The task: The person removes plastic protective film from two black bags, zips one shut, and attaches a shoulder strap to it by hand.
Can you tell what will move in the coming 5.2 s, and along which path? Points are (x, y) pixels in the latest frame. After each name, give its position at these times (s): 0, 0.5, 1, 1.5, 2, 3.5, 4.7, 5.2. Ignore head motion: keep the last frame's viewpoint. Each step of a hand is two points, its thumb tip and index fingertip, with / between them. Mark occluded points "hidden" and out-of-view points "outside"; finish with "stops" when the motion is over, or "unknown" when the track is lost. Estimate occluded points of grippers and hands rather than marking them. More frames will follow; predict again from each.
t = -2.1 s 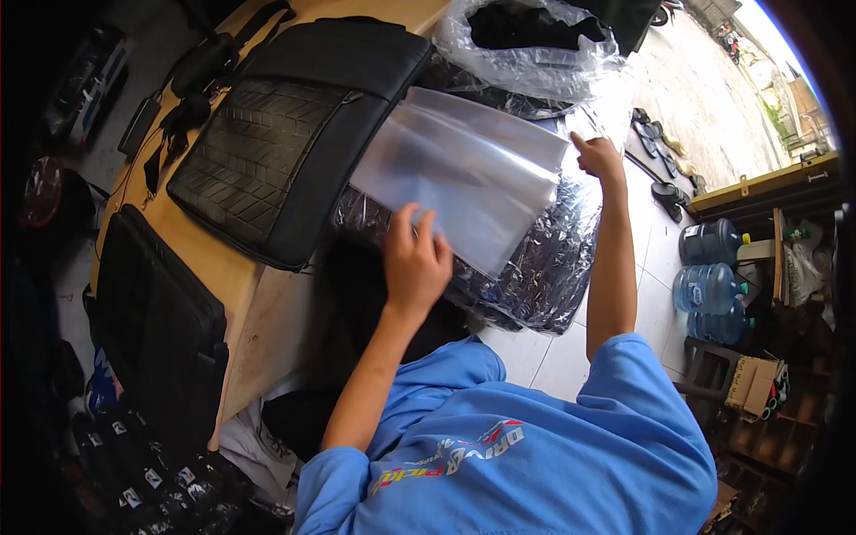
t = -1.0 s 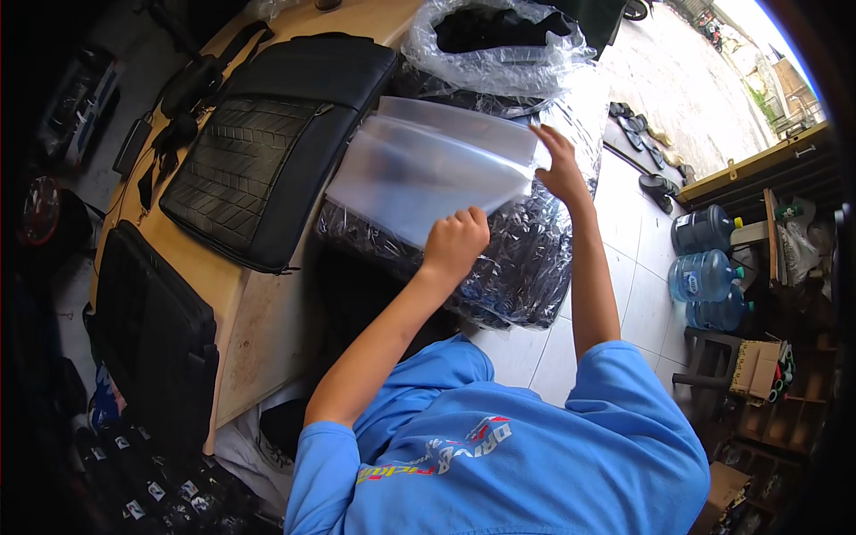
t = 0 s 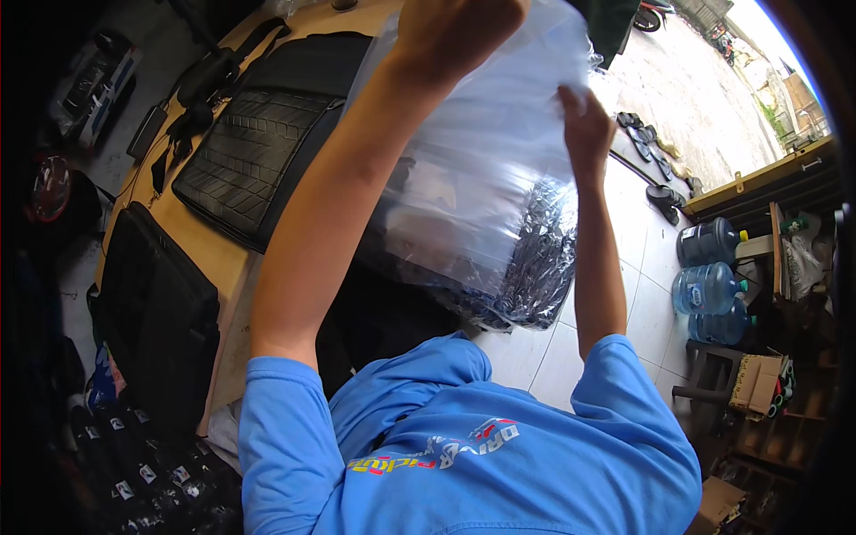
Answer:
clear plastic bag: hidden hidden hidden hidden (484, 185) (480, 161) (589, 52) (614, 94)
stack of clear plastic bags: (481, 134) (528, 82) (495, 183) (483, 181) (472, 193) (468, 194) (464, 190) (452, 210)
left hand: outside outside (426, 72)/(421, 76) (448, 85)/(446, 78) (422, 182)/(411, 159) (500, 277)/(500, 249) (462, 246)/(462, 232) (509, 171)/(421, 69)
right hand: (563, 86)/(569, 81) outside (533, 118)/(544, 113) (545, 131)/(555, 128) (530, 136)/(533, 126) (554, 51)/(551, 59) outside outside

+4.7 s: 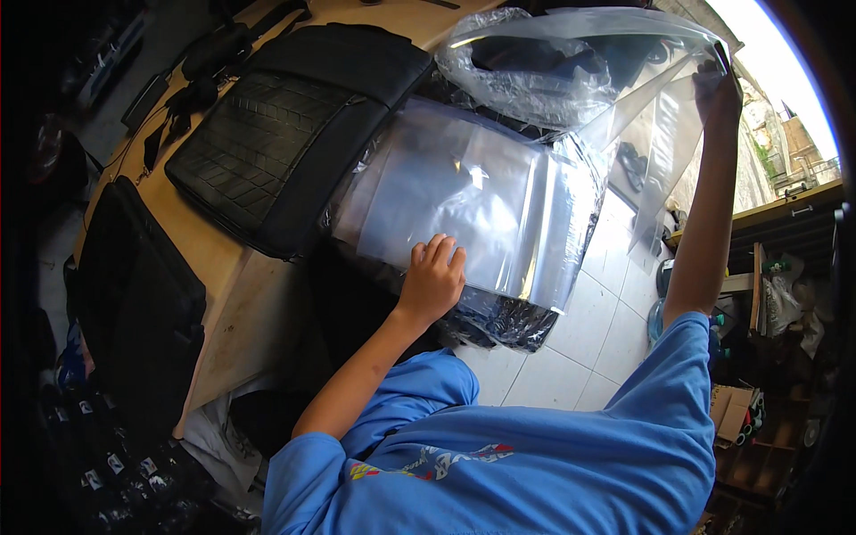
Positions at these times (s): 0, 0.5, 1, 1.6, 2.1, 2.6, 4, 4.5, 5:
black backpack with chevron panel: (289, 134) (289, 134) (289, 134) (289, 134) (289, 134) (289, 134) (320, 121) (343, 139) (357, 127)
clear plastic bag: (609, 87) (638, 139) (611, 187) (134, 198) hidden (102, 325) (106, 324) (107, 336) (106, 336)
stack of clear plastic bags: (468, 207) (278, 325) stops
left hand: (459, 263)/(461, 249) (526, 199)/(465, 84) (432, 201)/(458, 145) unknown
right hand: (718, 53)/(704, 40) (697, 21)/(675, 6) unknown

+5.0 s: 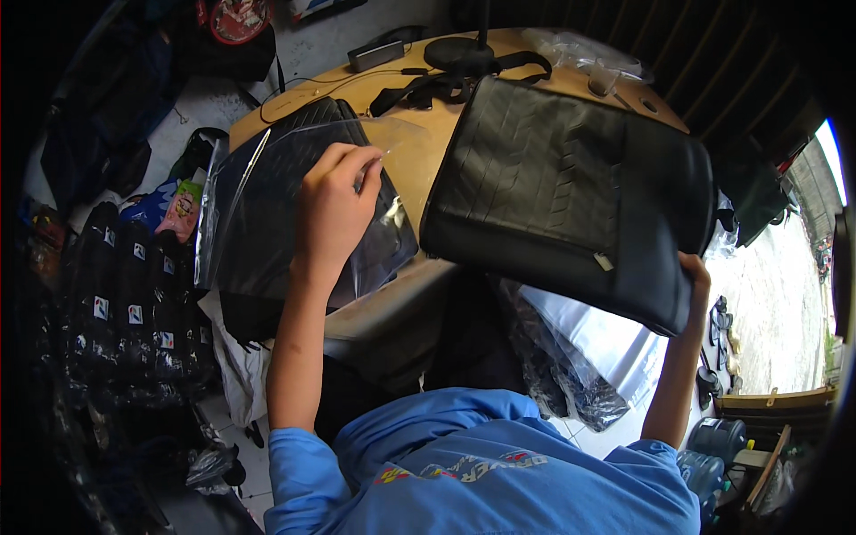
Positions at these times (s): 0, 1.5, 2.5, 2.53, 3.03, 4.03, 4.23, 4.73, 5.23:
black backpack with chevron panel: (572, 198) (541, 231) (534, 201) (533, 201) (528, 209) (493, 221) (489, 219) (486, 172) (477, 190)
left hand: (373, 159)/(376, 147) (373, 234)/(409, 180) (380, 269)/(394, 238) (380, 267)/(394, 238) (369, 217)/(371, 202) (356, 261)/(376, 230) (344, 255)/(354, 235) (383, 276)/(397, 223) (384, 246)/(395, 212)
right hand: (679, 252)/(666, 246) (671, 269)/(667, 283) (657, 220)/(646, 210) (656, 220)/(645, 210) (652, 231)/(633, 228) (621, 235)/(599, 227) (615, 229)/(595, 219) (613, 138)/(596, 136) (399, 270)/(413, 255)

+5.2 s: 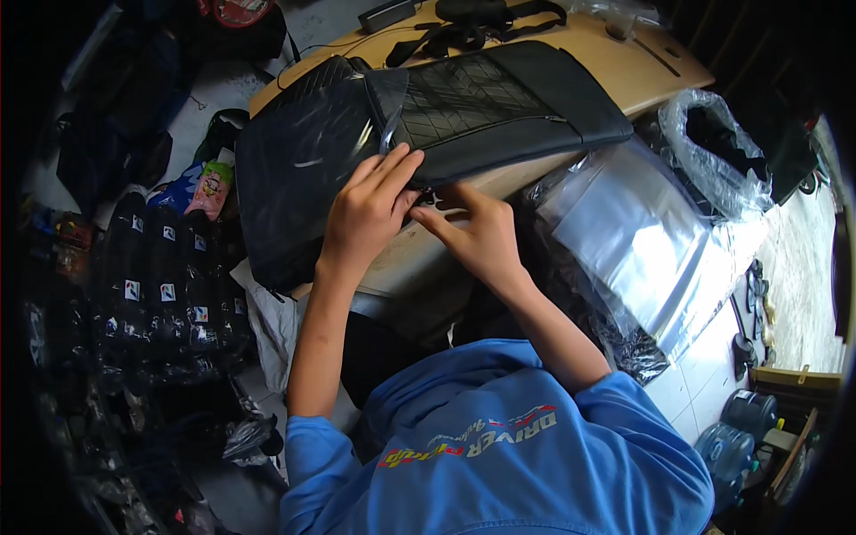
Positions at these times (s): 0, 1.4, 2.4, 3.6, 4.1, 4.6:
black backpack with chevron panel: (495, 114) (499, 94) (493, 111) (499, 117) (500, 113) (506, 117)
clear plastic bag: (314, 167) (305, 147) (303, 144) (317, 157) stops
left hand: (409, 186)/(417, 150) (420, 90)/(392, 120) (409, 174)/(398, 153) (571, 172)/(566, 171) (581, 168)/(567, 174) (507, 186)/(496, 200)
right hand: (425, 209)/(439, 196) (513, 179)/(491, 153) (473, 196)/(472, 173) (594, 160)/(580, 160) (588, 148)/(579, 154) (605, 130)/(598, 134)

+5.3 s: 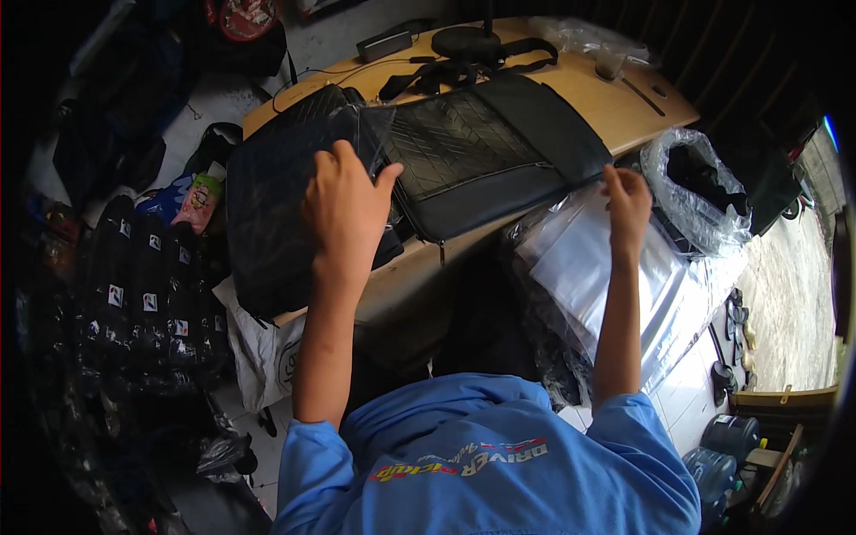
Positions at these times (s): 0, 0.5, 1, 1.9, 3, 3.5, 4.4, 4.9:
black backpack with chevron panel: (492, 154) (489, 161) (481, 182) (479, 217) (478, 231) (472, 228) (471, 216) (475, 215)
clear plastic bag: (294, 201) (302, 187) (298, 174) (300, 181) (290, 164) (296, 158) (300, 142) (305, 135)
left hand: (377, 157)/(346, 152) (359, 206)/(364, 179) (333, 215)/(326, 212) (333, 248)/(329, 235) (324, 226)/(320, 216) (327, 225)/(327, 209) (315, 197)/(320, 189) (330, 194)/(324, 183)
right hand: (600, 160)/(605, 169) (605, 163)/(588, 149) (632, 246)/(603, 216) (618, 256)/(591, 245) (592, 282)/(568, 275) (580, 291)/(558, 282) (565, 291)/(544, 280) (564, 286)/(544, 280)

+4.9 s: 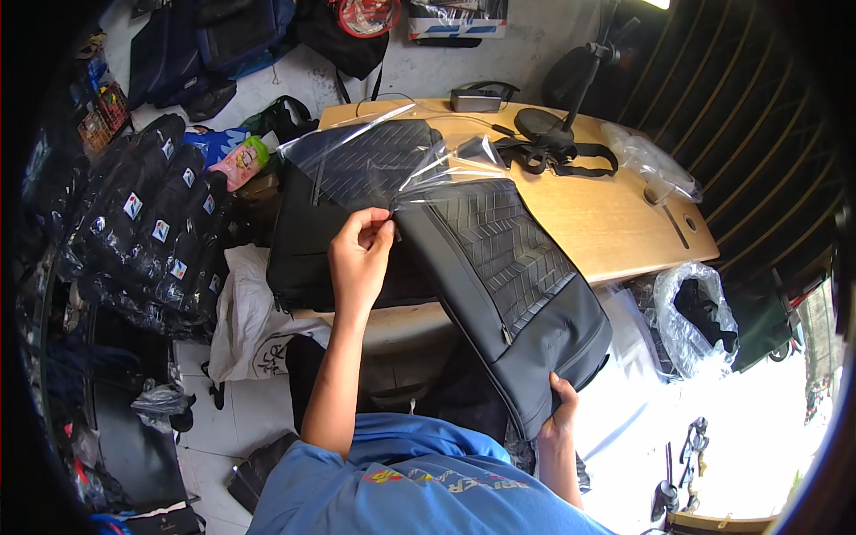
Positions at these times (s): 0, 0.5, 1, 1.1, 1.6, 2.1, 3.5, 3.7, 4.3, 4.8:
black backpack with chevron panel: (511, 292) (514, 296) (524, 298) (525, 284) (517, 271) (503, 271) (494, 271) (497, 268) (507, 261) (499, 261)
clear plastic bag: (385, 158) (395, 158) (398, 161) (391, 157) (397, 168) (404, 170) (411, 146) (407, 143) (408, 148) (394, 151)
left hand: (390, 222)/(388, 210) (387, 211)/(386, 203) (457, 181)/(461, 177) (502, 148)/(504, 142) (557, 154)/(530, 156) (517, 160)/(516, 138) (377, 173)/(382, 166) (383, 162)/(382, 155) (376, 183)/(376, 173) (366, 193)/(369, 187)
right hand: (555, 374)/(539, 363) (554, 375)/(538, 360) (559, 371)/(550, 353) (558, 372)/(553, 350) (579, 353)/(571, 317) (562, 336)/(550, 310) (557, 335)/(538, 323) (562, 333)/(544, 320) (567, 319)/(556, 309) (567, 321)/(554, 311)

